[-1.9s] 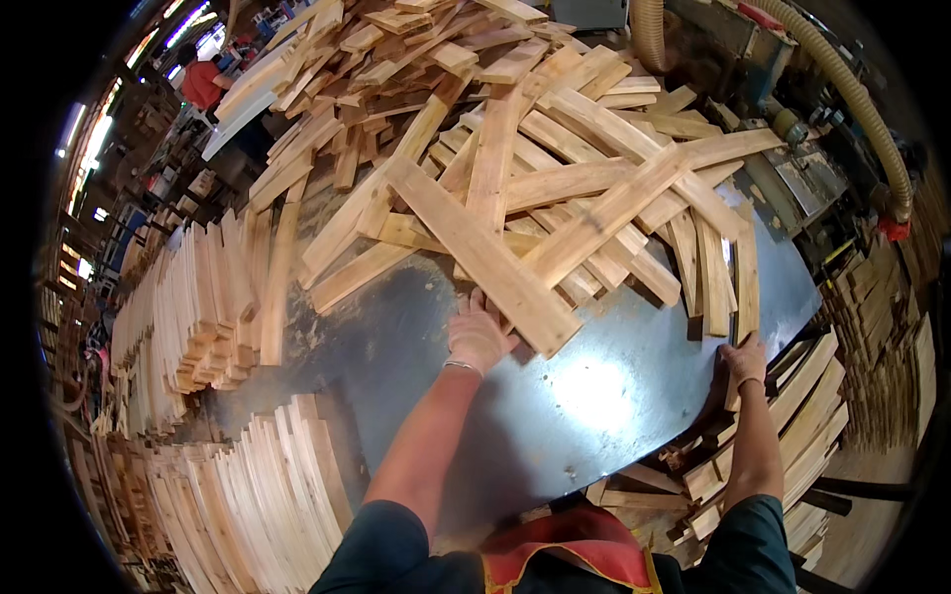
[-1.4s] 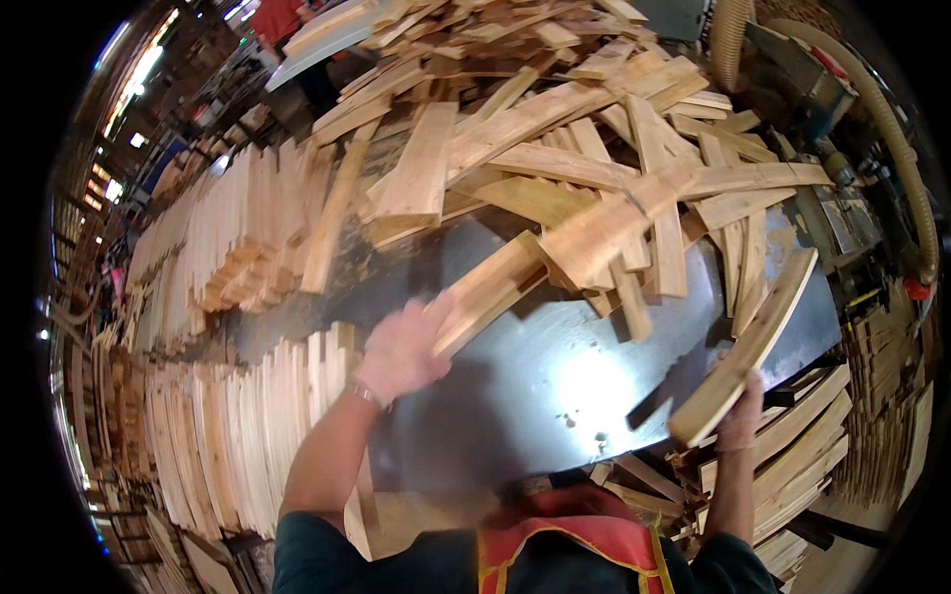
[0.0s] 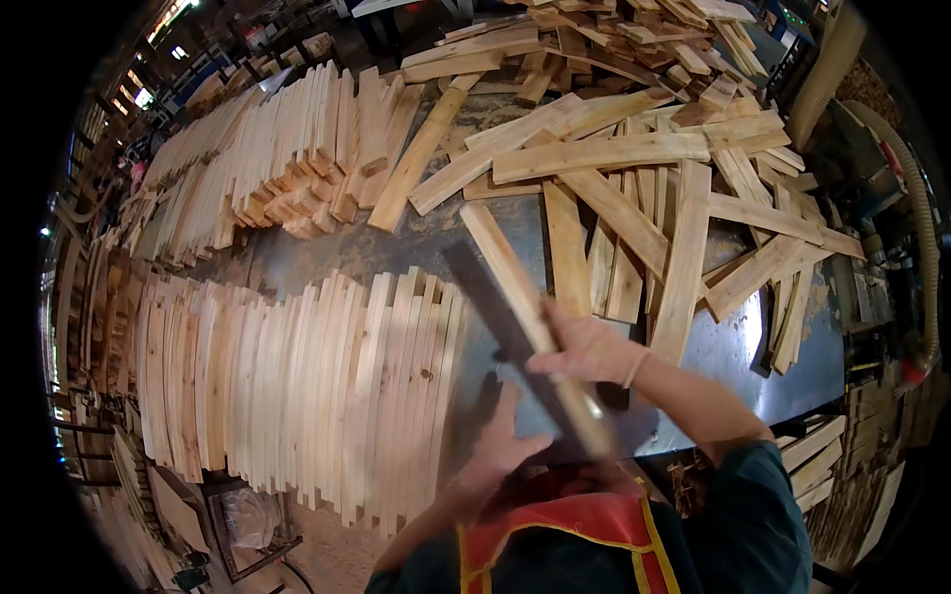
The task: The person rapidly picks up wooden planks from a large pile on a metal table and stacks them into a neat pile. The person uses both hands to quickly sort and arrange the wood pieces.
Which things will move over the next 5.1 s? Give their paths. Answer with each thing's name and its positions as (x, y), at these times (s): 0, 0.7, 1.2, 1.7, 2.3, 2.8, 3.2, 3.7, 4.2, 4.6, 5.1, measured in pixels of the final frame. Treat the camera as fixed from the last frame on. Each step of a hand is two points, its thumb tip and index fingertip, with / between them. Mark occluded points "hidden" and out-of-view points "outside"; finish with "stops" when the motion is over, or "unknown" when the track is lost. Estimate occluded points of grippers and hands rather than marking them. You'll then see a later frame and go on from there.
long knotty wooden plank: (532, 319) (464, 366) hidden hidden hidden hidden hidden hidden hidden hidden hidden
yellowish wooden plank: (566, 248) (669, 294) (458, 365) hidden hidden hidden hidden hidden hidden hidden hidden
wide pale wooden plank: (602, 154) (602, 154) (602, 154) (437, 201) (546, 322) (480, 370) hidden hidden hidden hidden hidden
pale wooden plank: (682, 263) (682, 263) (682, 263) (682, 263) (682, 263) (682, 263) (591, 328) (503, 359) (484, 377) hidden hidden
light wooden plank: hidden (536, 222) (536, 222) (536, 222) (536, 222) (536, 222) (536, 222) (522, 226) (523, 388) (506, 370) hidden
flat tan wooden plank: hidden hidden hidden hidden (654, 271) (654, 271) (654, 271) (654, 271) (654, 271) (634, 288) (551, 350)
broad wooden plank: hidden hidden hidden hidden (551, 184) (551, 184) (551, 184) (551, 184) (551, 184) (551, 184) (503, 182)
brownish wooden plank: hidden hidden hidden (436, 173) (436, 173) (436, 173) (436, 173) (436, 173) (436, 173) (436, 173) (468, 185)
left hand: (538, 423)/(510, 388) (460, 440)/(439, 403) (462, 441)/(446, 404) (451, 433)/(450, 414) (468, 437)/(443, 403) (491, 417)/(467, 378) (584, 416)/(558, 375) (496, 427)/(481, 399) (508, 432)/(484, 402) (512, 443)/(492, 402) (563, 448)/(550, 414)
right hand: (534, 373)/(544, 315) (643, 277)/(638, 267) (553, 316)/(544, 285) (481, 224)/(468, 186) (545, 370)/(542, 349) (539, 426)/(537, 401) (596, 362)/(602, 326) (576, 261)/(564, 229) (523, 482)/(535, 444) (633, 378)/(645, 351) (524, 271)/(533, 236)

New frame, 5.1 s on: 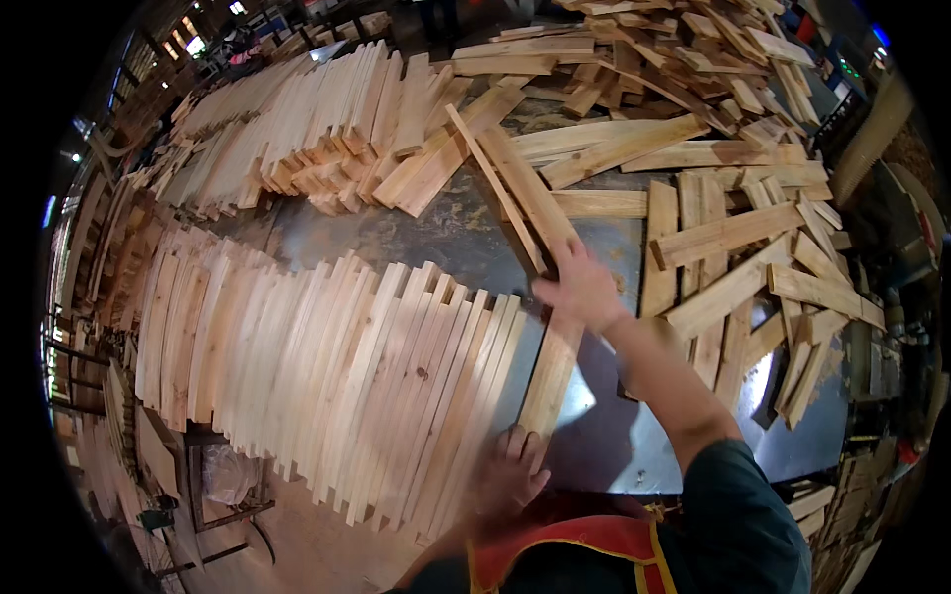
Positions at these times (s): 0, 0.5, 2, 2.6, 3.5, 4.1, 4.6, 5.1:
broad wooden plank: (530, 193) (519, 178) (530, 382) hidden hidden hidden hidden hidden
brownish wooden plank: (496, 190) (544, 228) hidden hidden hidden hidden hidden hidden
smooth wooden plank: (728, 290) (728, 290) (728, 290) (615, 365) hidden hidden hidden hidden
bundle of wooden planks: hidden hidden hidden hidden (515, 430) (549, 371) (518, 444) (471, 438)
left hand: (546, 471)/(540, 436) (545, 470)/(540, 441) (512, 462)/(497, 425) (508, 469)/(491, 440) (477, 522)/(471, 505) (539, 378)/(478, 348) (466, 429)/(416, 369) (402, 462)/(402, 432)
right hand: (538, 287)/(553, 253) (563, 240)/(564, 200) (560, 445)/(546, 414) (682, 384)/(669, 358) (575, 392)/(584, 370) (610, 340)/(611, 325) (608, 430)/(632, 388) (555, 449)/(560, 424)

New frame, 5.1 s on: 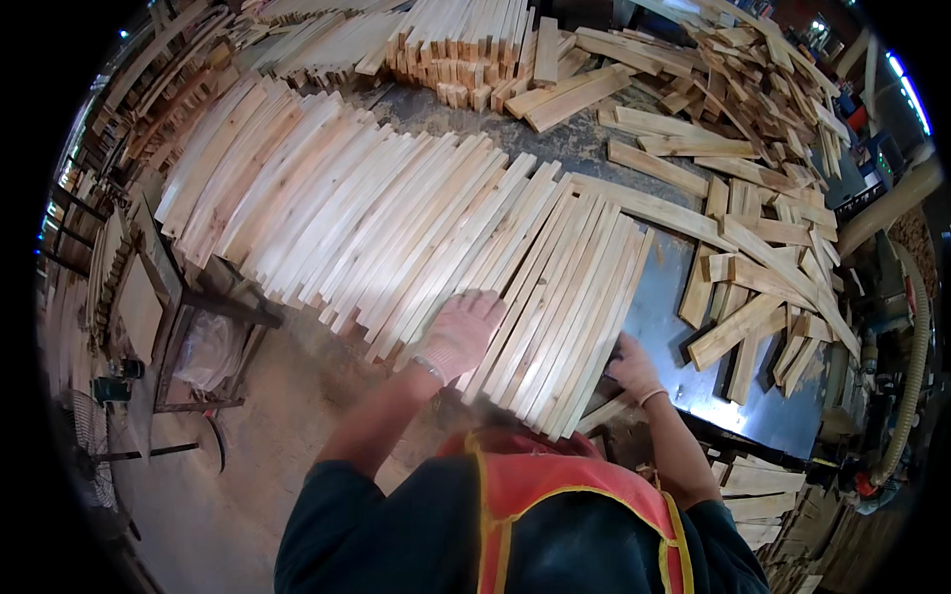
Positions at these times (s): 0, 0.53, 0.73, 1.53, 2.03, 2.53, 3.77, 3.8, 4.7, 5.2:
bundle of wooden planks: (565, 312) (523, 298) (567, 296) (541, 178) (471, 12) (490, 6) stops
golden wooden plank: hidden hidden hidden hidden (564, 98) (564, 98) (556, 225) (550, 229) (492, 208) (492, 208)
long pale wooden plank: hidden hidden hidden hidden hidden hidden (803, 248) (803, 248) (803, 248) (779, 211)
left hand: (479, 332)/(488, 300) (377, 344)/(385, 343) (453, 382)/(454, 373) (466, 237)/(442, 189) (409, 24)/(411, 29) (398, 47)/(387, 35) (560, 245)/(548, 218) (546, 245)/(536, 216) (625, 263)/(633, 216) (651, 281)/(658, 240)
right hand: (608, 358)/(615, 337) (612, 335)/(623, 325) (643, 314)/(642, 307) (634, 219)/(631, 217) outside (584, 116)/(593, 100) (554, 242)/(544, 242) (542, 249)/(536, 247) (777, 263)/(786, 262) (781, 270)/(797, 254)

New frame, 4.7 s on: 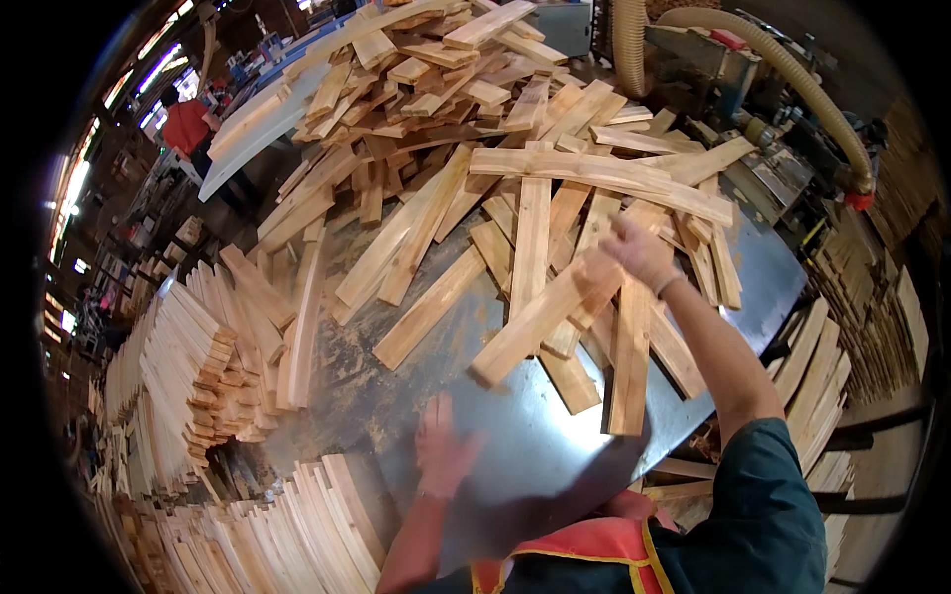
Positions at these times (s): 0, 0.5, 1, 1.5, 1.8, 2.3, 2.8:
beige wooden plank: (547, 315) (535, 328) (451, 448) (363, 529) (372, 546) hidden hidden
long pale wooden plank: (606, 174) (549, 171) (518, 329) (484, 405) (448, 453) (724, 315) hidden
pinkish wooden plank: hidden hidden hidden hidden hidden (425, 365) (414, 388)
left hand: (482, 437)/(442, 396) (519, 408)/(486, 365) (491, 530)/(470, 503) (420, 574)/(379, 560) (480, 513)/(468, 503) (453, 418)/(397, 395) (445, 429)/(398, 406)
right hand: (599, 245)/(607, 218) (612, 221)/(607, 178) (553, 394)/(527, 379) (516, 463)/(503, 459) (511, 542)/(487, 513) (748, 387)/(749, 376) (773, 369)/(785, 345)

